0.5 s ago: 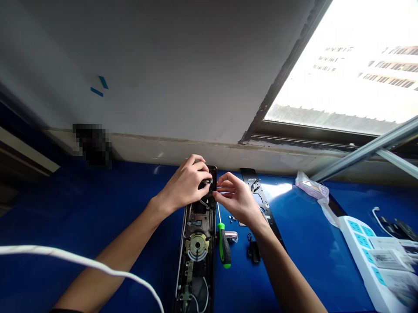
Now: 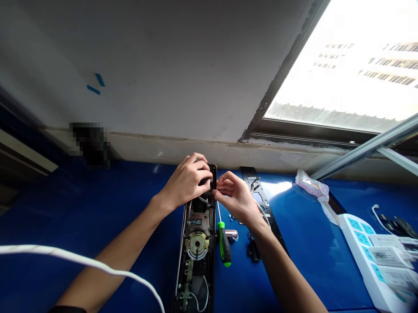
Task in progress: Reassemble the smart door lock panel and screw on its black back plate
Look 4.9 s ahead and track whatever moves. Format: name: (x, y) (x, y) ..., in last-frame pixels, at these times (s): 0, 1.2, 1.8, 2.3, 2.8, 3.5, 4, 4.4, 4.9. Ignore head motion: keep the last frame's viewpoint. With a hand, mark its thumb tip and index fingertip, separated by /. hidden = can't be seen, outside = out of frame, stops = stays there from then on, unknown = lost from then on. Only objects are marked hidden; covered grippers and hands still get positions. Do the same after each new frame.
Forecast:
left hand: (210, 180)/(212, 180) (211, 182)/(214, 179) (204, 207)/(217, 204) (201, 214)/(216, 206) (201, 257)/(213, 258) (203, 269)/(214, 274) (195, 192)/(203, 188) (193, 180)/(200, 181) (194, 199)/(184, 185)
right hand: (213, 194)/(219, 187) (214, 193)/(223, 185) (214, 213)/(216, 190) (213, 218)/(219, 191) (217, 281)/(222, 221) (216, 308)/(216, 239) (214, 211)/(209, 201) (211, 202)/(202, 192) (202, 187)/(198, 189)

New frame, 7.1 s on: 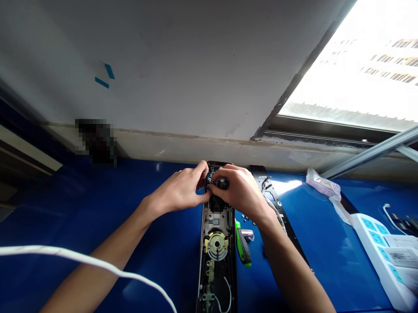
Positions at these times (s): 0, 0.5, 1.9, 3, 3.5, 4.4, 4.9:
small red module with ribbon cable: (246, 205) (246, 205) (246, 205) (246, 205) (247, 204) (219, 204) (218, 203)
left hand: (206, 194)/(204, 181) (207, 193)/(205, 181) (210, 192)/(207, 175) (244, 205)/(248, 201) (243, 205)/(246, 203) (212, 185)/(213, 186) (213, 187)/(214, 190)
right hand: (213, 185)/(212, 183) (215, 183)/(212, 185) (214, 181)/(210, 182) (248, 196)/(247, 194) (241, 201)/(241, 197) (220, 208)/(219, 208) (219, 206)/(222, 203)

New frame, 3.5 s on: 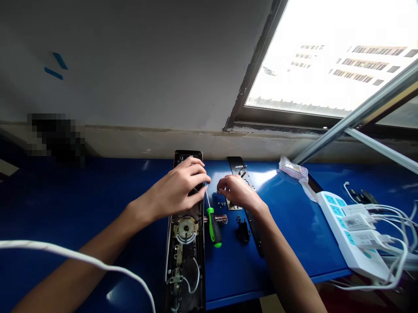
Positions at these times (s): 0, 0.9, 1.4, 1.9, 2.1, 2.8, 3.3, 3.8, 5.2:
small red module with ribbon cable: (221, 191) (172, 193) (173, 192) (165, 193) (167, 194) (164, 195) (168, 190) (171, 190) (175, 191)
left hand: (206, 187)/(212, 186) (178, 171)/(179, 173) (179, 174)/(180, 176) (180, 175)/(182, 177) (180, 175)/(184, 178) (179, 169)/(187, 169) (178, 169)/(185, 171) (179, 169)/(186, 174) (187, 169)/(193, 159)
right hand: (215, 189)/(216, 186) (186, 194)/(185, 194) (187, 193)/(190, 190) (184, 188)/(184, 181) (188, 187)/(185, 185) (188, 181)/(188, 180) (198, 163)/(194, 163) (193, 169)/(188, 165) (197, 170)/(189, 168)

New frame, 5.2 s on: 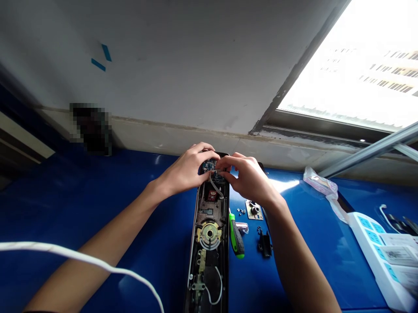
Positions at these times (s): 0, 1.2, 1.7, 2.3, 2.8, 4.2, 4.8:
left hand: (214, 170)/(221, 161) (216, 171)/(221, 162) (216, 172)/(219, 166) (216, 172)/(219, 167) (216, 174)/(222, 163) (215, 199)/(205, 177) (215, 199)/(205, 178)
right hand: (224, 172)/(216, 169) (226, 173)/(218, 169) (225, 172)/(218, 169) (226, 173)/(220, 170) (228, 176)/(227, 174) (217, 188)/(220, 187) (216, 189)/(219, 186)

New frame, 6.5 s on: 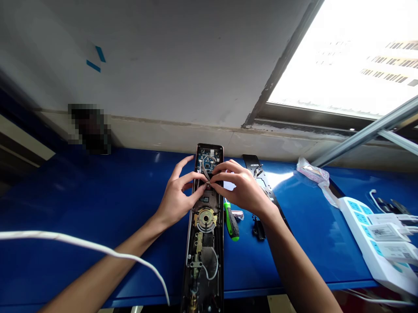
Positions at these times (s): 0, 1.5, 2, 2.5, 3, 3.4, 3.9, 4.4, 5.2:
green and black screwdriver: (230, 218) (230, 218) (230, 218) (230, 218) (230, 218) (230, 218) (230, 218) (230, 218) (266, 167)
small black plastic cover: (259, 230) (263, 221) (241, 203) (204, 186) (205, 186) (204, 186) (205, 186) (206, 191) (206, 191)
left hand: (207, 185)/(207, 182) (255, 223)/(259, 223) (208, 186)/(216, 183) (193, 188)/(199, 173) (195, 189)/(201, 174) (196, 190)/(201, 175) (196, 190)/(202, 176) (200, 193)/(207, 181) (237, 196)/(242, 196)
right hand: (213, 184)/(210, 186) (259, 223)/(260, 218) (232, 199)/(241, 197) (203, 189)/(207, 185) (203, 189)/(210, 185) (204, 190)/(209, 190) (204, 189)/(210, 192) (222, 187)/(228, 195) (261, 167)/(261, 159)

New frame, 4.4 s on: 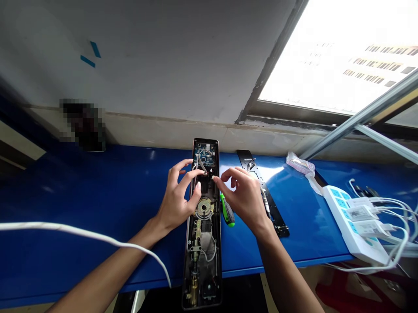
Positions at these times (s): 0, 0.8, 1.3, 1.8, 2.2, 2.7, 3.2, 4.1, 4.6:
green and black screwdriver: (226, 206) (259, 157) (247, 161) (245, 157) (258, 132) (254, 123) (256, 125) stops
small black screw: hidden (232, 191) (232, 191) (230, 186) (228, 182) (211, 167) (208, 167) (209, 166) (211, 170)
left hand: (198, 184)/(204, 173) (232, 185)/(236, 185) (228, 185)/(230, 187) (224, 180)/(229, 178) (220, 190)/(219, 174) (215, 174)/(211, 174) (209, 171)/(208, 172) (213, 172)/(214, 169) (210, 176)/(217, 171)
right hand: (218, 177)/(224, 185) (253, 158)/(253, 151) (242, 164)/(242, 159) (241, 158)/(241, 151) (246, 129)/(255, 120) (251, 112)/(266, 112) (255, 114)/(269, 113) (255, 115)/(268, 111) (252, 115)/(265, 112)

